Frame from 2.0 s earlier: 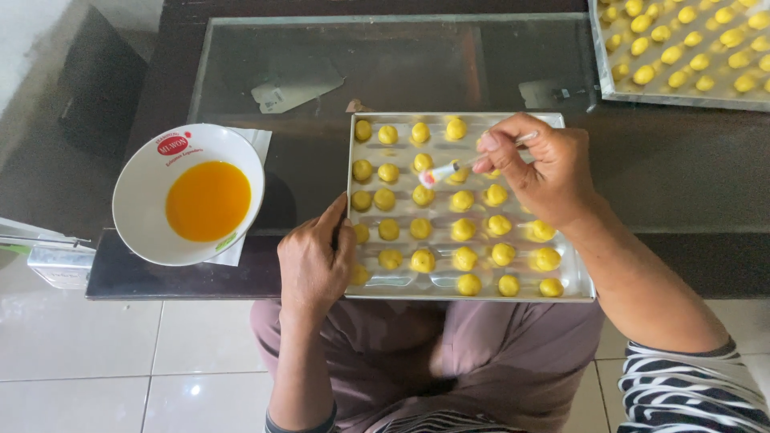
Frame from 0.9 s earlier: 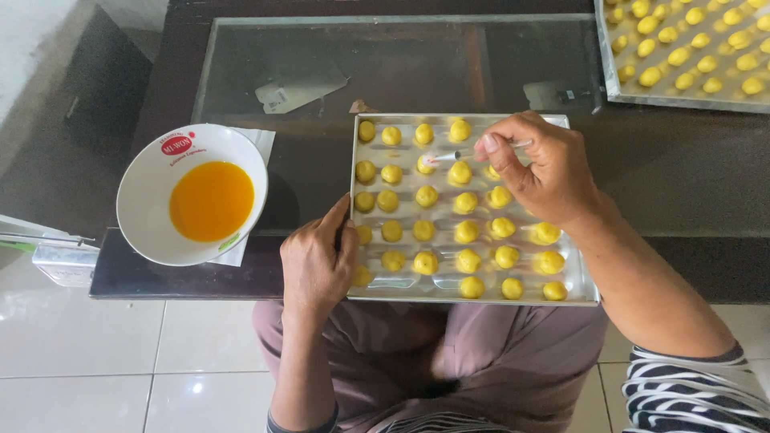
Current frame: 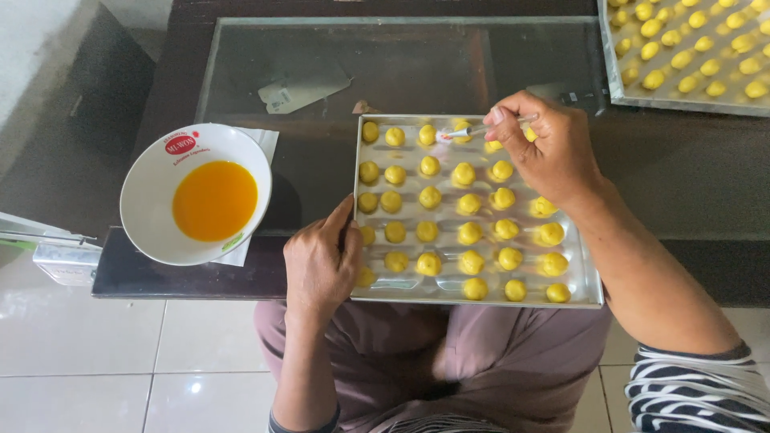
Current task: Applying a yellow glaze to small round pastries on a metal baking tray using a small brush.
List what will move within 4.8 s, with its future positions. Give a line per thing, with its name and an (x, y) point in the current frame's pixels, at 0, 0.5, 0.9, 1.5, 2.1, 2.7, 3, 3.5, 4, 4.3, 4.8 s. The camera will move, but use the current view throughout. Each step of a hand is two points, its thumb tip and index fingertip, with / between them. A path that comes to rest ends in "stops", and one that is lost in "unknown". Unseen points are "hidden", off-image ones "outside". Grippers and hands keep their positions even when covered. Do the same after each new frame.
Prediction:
small pastry brush with clear handle: (484, 129) (470, 134) (442, 142) (439, 131) (435, 172) (435, 163) (447, 159) (448, 201) (439, 193) (432, 192) (445, 207)
right hand: (493, 112)/(490, 124) (476, 125)/(469, 135) (448, 139)/(439, 139) (447, 133)/(440, 133) (443, 171)/(436, 174) (446, 155)/(442, 163) (455, 153)/(453, 163) (452, 197)/(451, 204) (446, 190)/(443, 194) (441, 191)/(438, 195) (450, 199)/(447, 210)

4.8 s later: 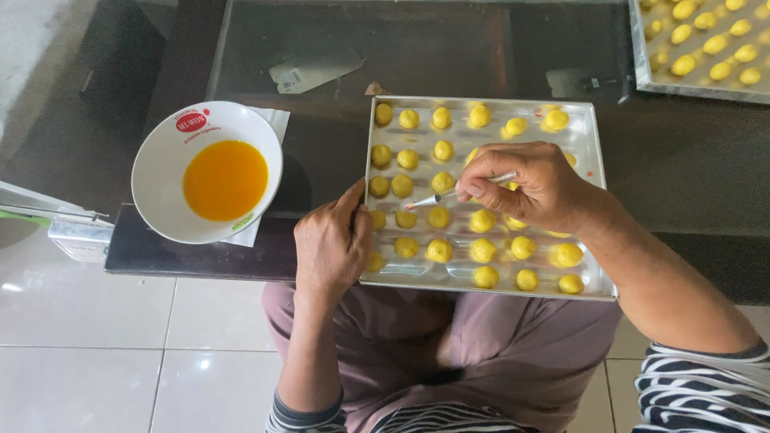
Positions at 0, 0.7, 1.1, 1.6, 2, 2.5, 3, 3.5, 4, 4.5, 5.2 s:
small pastry brush with clear handle: (460, 192) (464, 213) (445, 233) (427, 244) (426, 222) (431, 206) (432, 172) (433, 154) (445, 102) (427, 115) (446, 124)
left hand: (361, 211)/(363, 183) (357, 210)/(365, 182) (357, 208)/(364, 183) (355, 203)/(363, 183) (351, 197)/(365, 181) (351, 202)/(364, 182) (357, 217)/(362, 184) (360, 218)/(362, 183) (366, 220)/(363, 181) stops
right hand: (465, 185)/(462, 195) (468, 204)/(469, 213) (454, 232)/(450, 235) (438, 247)/(431, 252) (435, 220)/(423, 224) (440, 204)/(432, 206) (441, 172)/(430, 172) (445, 152)/(434, 154) (458, 99)/(447, 101) (434, 115)/(423, 119) (451, 123)/(447, 130)

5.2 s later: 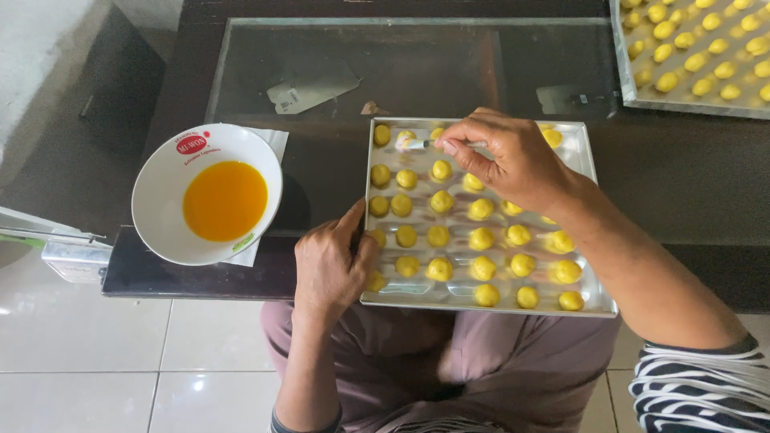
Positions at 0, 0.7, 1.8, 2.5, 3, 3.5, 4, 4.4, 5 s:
small pastry brush with clear handle: (443, 143) (451, 159) (449, 179) (450, 202) (449, 237) (474, 229) (480, 197) (483, 201) (480, 149)
right hand: (448, 143)/(443, 149) (459, 153)/(455, 163) (452, 170)/(454, 181) (451, 190)/(450, 203) (445, 226)/(451, 236) (465, 212)/(473, 228) (480, 182)/(484, 197) (477, 179)/(488, 198) (486, 140)/(485, 145)

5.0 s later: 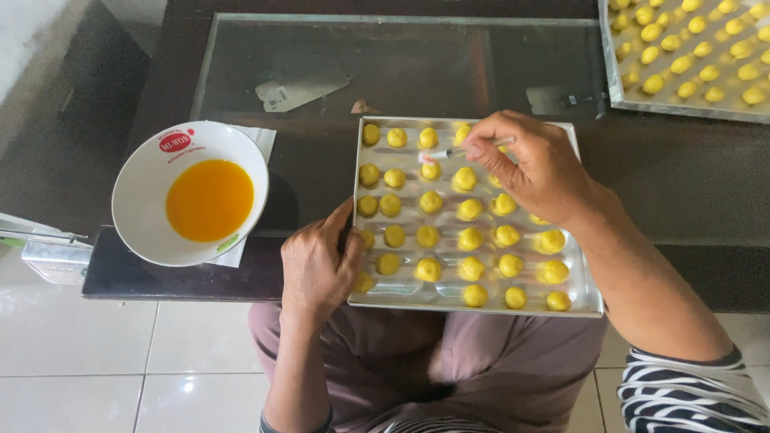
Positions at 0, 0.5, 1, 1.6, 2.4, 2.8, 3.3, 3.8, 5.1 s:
small pastry brush with clear handle: (467, 149) (481, 127) (492, 122) (517, 111) (542, 115) (592, 95) (595, 96) (583, 104) (541, 119)
right hand: (473, 140)/(472, 145) (484, 121)/(484, 125) (500, 113)/(493, 123) (526, 90)/(520, 105) (548, 88)/(546, 105) (599, 58)/(600, 84) (598, 61)/(604, 83) (590, 67)/(597, 95) (550, 91)/(550, 106)

